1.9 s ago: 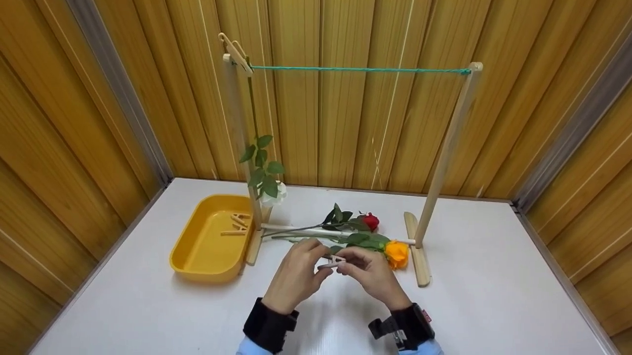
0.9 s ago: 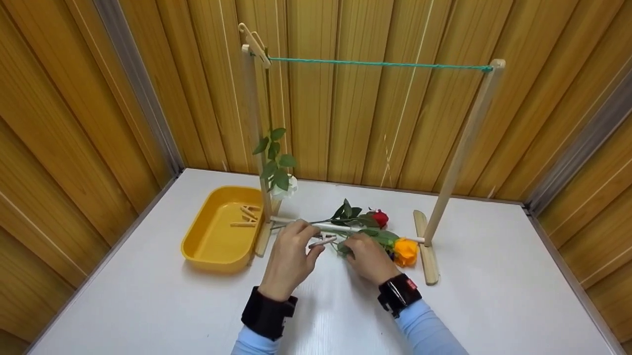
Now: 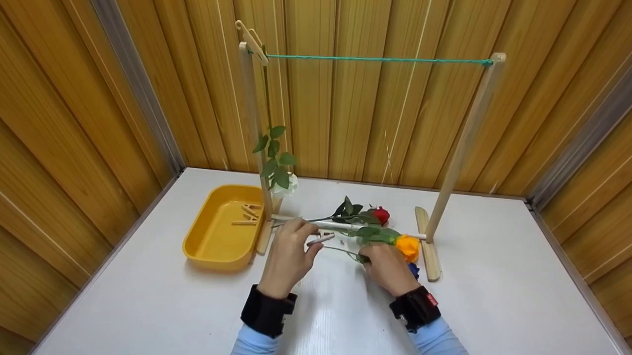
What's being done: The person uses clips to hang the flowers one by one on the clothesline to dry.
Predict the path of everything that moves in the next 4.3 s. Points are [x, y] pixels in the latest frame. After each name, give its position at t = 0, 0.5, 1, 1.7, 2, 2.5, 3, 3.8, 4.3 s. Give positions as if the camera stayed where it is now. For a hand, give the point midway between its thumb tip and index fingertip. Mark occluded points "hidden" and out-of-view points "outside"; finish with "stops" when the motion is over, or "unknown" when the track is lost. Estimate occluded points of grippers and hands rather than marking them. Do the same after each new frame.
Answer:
pink clothespin: [322, 238] [320, 238] [319, 237] [319, 238] [320, 238] [315, 235] [310, 235] [310, 186] [312, 148]
blue rose: [363, 257] [369, 268] [368, 266] [386, 273] [388, 273] [389, 264] [379, 251] [344, 235] [345, 214]
left hand: [326, 242] [323, 242] [323, 241] [325, 243] [326, 243] [321, 237] [319, 233] [322, 190] [325, 158]
right hand: [369, 266] [376, 278] [370, 262] [353, 269] [354, 270] [354, 254] [352, 239] [348, 212] [347, 189]

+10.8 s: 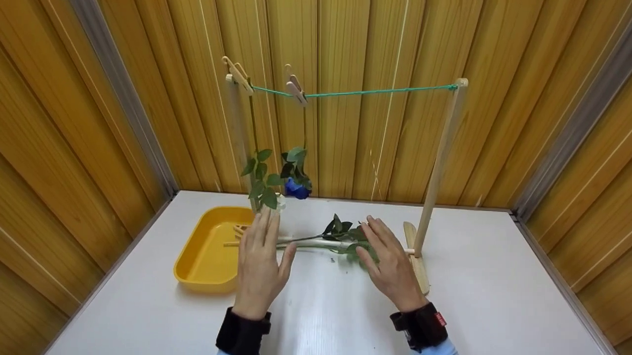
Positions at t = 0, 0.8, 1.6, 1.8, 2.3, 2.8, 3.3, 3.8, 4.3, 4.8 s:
beige clothespin: [232, 244] [232, 244] [232, 244] [232, 244] [232, 244] [232, 244] [232, 244] [236, 242] [240, 240] [244, 238]
left hand: [290, 231] [315, 251] [304, 256] [296, 253] [269, 245] [243, 238] [242, 242] [245, 248] [239, 245] [246, 243]
right hand: [366, 240] [357, 258] [331, 260] [320, 258] [299, 254] [287, 249] [279, 249] [269, 254] [269, 256] [281, 255]

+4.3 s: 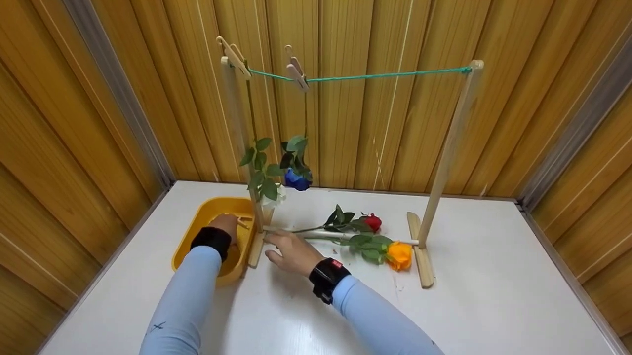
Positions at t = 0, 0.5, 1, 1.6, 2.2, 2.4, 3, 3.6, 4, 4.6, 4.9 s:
beige clothespin: [242, 233] [244, 232] [288, 236] [318, 256] [332, 259] [330, 254] [327, 257] [316, 254] stops
orange rose: [369, 247] [369, 247] [369, 247] [369, 247] [369, 247] [369, 247] [369, 247] [369, 247] [366, 245] [363, 261] [363, 264]
left hand: [239, 237] [246, 236] [285, 243] [314, 260] [328, 266] [328, 257] [328, 260] [318, 259] stops
right hand: [269, 249] [283, 248] [302, 244] [330, 252] [335, 261] [339, 258] [337, 261] [359, 254] [367, 251] [363, 265] [363, 268]

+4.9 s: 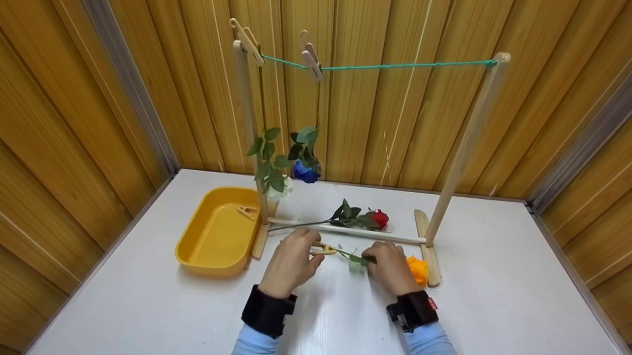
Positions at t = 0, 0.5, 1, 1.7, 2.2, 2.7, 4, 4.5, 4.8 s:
beige clothespin: [325, 249] [324, 249] [324, 249] [323, 249] [323, 250] [322, 249] [322, 240] [338, 202] [347, 183]
orange rose: [369, 260] [383, 256] [385, 260] [384, 255] [392, 259] [393, 262] [377, 218] [381, 219] [375, 214]
right hand: [369, 264] [382, 259] [386, 265] [380, 252] [350, 267] [347, 267] [372, 207] [381, 188] [382, 181]

